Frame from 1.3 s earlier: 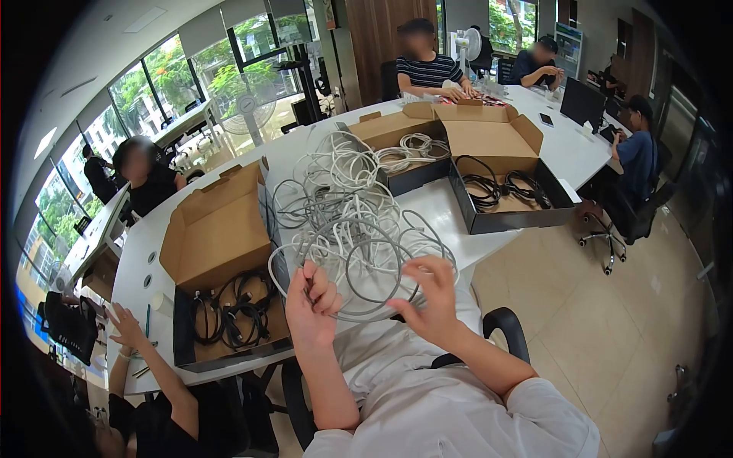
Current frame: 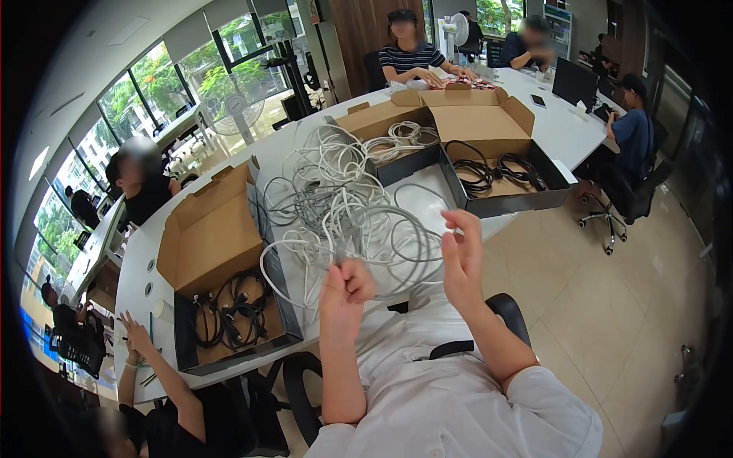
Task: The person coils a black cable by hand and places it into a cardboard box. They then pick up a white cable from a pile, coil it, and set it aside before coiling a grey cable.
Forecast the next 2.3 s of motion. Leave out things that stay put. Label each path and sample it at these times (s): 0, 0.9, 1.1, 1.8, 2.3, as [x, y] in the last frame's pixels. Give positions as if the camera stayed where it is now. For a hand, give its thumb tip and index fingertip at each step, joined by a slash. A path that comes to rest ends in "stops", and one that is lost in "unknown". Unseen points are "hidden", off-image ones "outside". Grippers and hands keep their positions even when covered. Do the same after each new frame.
grey cable: [389, 250] [414, 262] [433, 245] [350, 220] [356, 229]
left hand: [330, 265]/[346, 281] [384, 251]/[382, 231] [393, 250]/[402, 241] [296, 236]/[315, 243] [310, 250]/[329, 260]
right hand: [449, 229]/[443, 225] [455, 270]/[448, 294] [483, 240]/[468, 262] [462, 263]/[466, 237] [486, 228]/[491, 208]

